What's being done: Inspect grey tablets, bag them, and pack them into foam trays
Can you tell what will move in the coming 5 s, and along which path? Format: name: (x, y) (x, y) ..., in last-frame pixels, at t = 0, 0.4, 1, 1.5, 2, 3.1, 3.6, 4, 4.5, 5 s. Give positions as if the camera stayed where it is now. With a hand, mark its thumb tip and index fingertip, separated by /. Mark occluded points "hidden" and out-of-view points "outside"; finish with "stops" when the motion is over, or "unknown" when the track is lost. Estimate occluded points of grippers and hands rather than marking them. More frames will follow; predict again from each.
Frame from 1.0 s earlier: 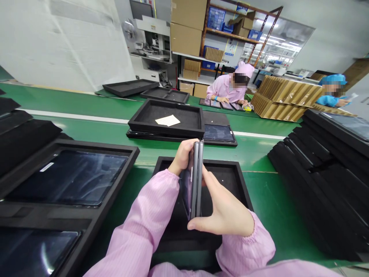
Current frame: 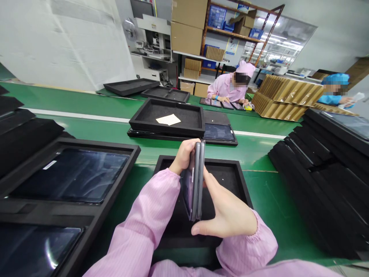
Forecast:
grey tablet: (193, 182) (192, 182) (192, 193) (183, 164) (186, 165) (186, 164) (187, 166) (188, 167) (185, 176) (186, 178)
grey tablet: (201, 182) (199, 182) (202, 194) (189, 162) (191, 165) (192, 164) (193, 166) (194, 166) (191, 175) (192, 178)
left hand: (196, 139)/(196, 152) (196, 139)/(195, 153) (174, 145)/(180, 150) (171, 122)/(177, 130) (185, 128)/(188, 129) (188, 129)/(191, 130) (188, 129)/(191, 130) (190, 130)/(191, 131) (184, 139)/(189, 134) unknown
right hand: (188, 235)/(194, 160) (195, 223)/(195, 163) (186, 208)/(191, 161) (189, 207)/(187, 168) (192, 204)/(184, 193) (183, 209)/(189, 199) (193, 204)/(193, 202) (194, 206)/(194, 204) (189, 185)/(186, 170) (193, 184)/(187, 169)

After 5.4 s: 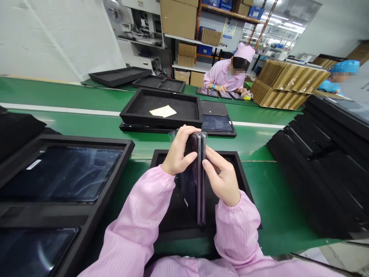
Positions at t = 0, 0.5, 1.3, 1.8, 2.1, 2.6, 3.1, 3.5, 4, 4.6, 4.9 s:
grey tablet: (194, 180) (188, 186) (192, 188) (192, 190) (189, 183) (195, 182) (188, 161) (183, 173) (190, 170) (187, 172) (186, 181)
grey tablet: (203, 180) (195, 186) (200, 188) (200, 191) (196, 183) (203, 182) (199, 156) (194, 172) (203, 167) (202, 169) (196, 180)
left hand: (199, 154)/(201, 132) (200, 167)/(206, 135) (208, 177)/(212, 140) (209, 163)/(210, 144) (194, 139)/(202, 134) (190, 137)/(197, 133) unknown
right hand: (202, 162)/(196, 144) (201, 167)/(199, 148) (207, 164)/(203, 159) (208, 160)/(205, 165) (203, 158)/(196, 149) (199, 163)/(195, 153) (193, 193)/(194, 192) (191, 212)/(196, 200) (198, 207)/(200, 196) (191, 214)/(198, 197) (191, 189)/(179, 186)

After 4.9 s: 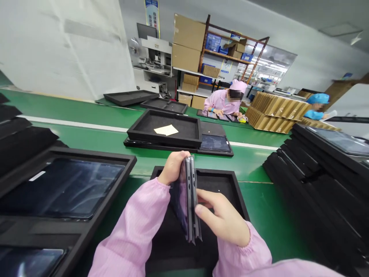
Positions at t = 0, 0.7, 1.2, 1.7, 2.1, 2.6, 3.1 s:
grey tablet: (186, 198) (184, 199) (184, 196) (184, 199) (171, 194) (176, 202) (177, 204)
grey tablet: (195, 198) (193, 199) (193, 196) (195, 200) (176, 194) (181, 201) (183, 204)
left hand: (185, 147)/(186, 167) (189, 148)/(187, 168) (184, 147)/(190, 159) (180, 149)/(179, 161) (177, 148)/(178, 151) (177, 147)/(182, 153) (176, 146)/(184, 154)
right hand: (190, 206)/(179, 204) (197, 198)/(183, 212) (188, 202)/(182, 196) (185, 228)/(185, 210) (171, 240)/(177, 219) (179, 208)/(175, 189) (188, 211)/(174, 197)

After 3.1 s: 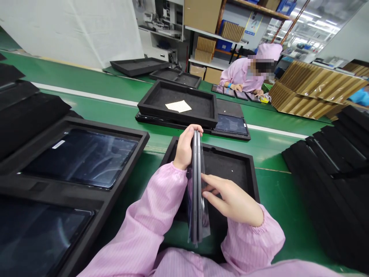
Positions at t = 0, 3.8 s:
grey tablet: (199, 187) (187, 170)
left hand: (195, 124)/(202, 134) (182, 181)/(175, 174)
right hand: (204, 193)/(189, 178) (238, 181)/(235, 175)

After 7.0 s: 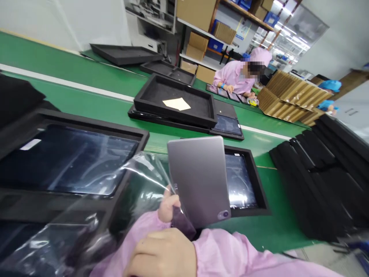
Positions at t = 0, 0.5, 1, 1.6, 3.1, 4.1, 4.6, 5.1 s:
grey tablet: hidden hidden (216, 183) (202, 180) (213, 181) (261, 176) (270, 174) (279, 174)
grey tablet: (238, 181) (238, 181) (238, 181) (238, 181) (249, 219) (283, 223) (293, 217) (302, 215)
black foam tray: (229, 183) (229, 183) (229, 183) (229, 183) (236, 202) (279, 198) (287, 195) (296, 195)
clear plastic bag: (115, 212) (199, 192) (215, 179) (202, 180) (213, 181) (261, 176) (270, 174) (279, 174)
right hand: outside (205, 193)/(209, 203) (233, 185)/(227, 179) (212, 187)/(210, 175) (271, 230)/(272, 222) (282, 248)/(301, 250) (299, 245)/(309, 241) (311, 243)/(319, 239)

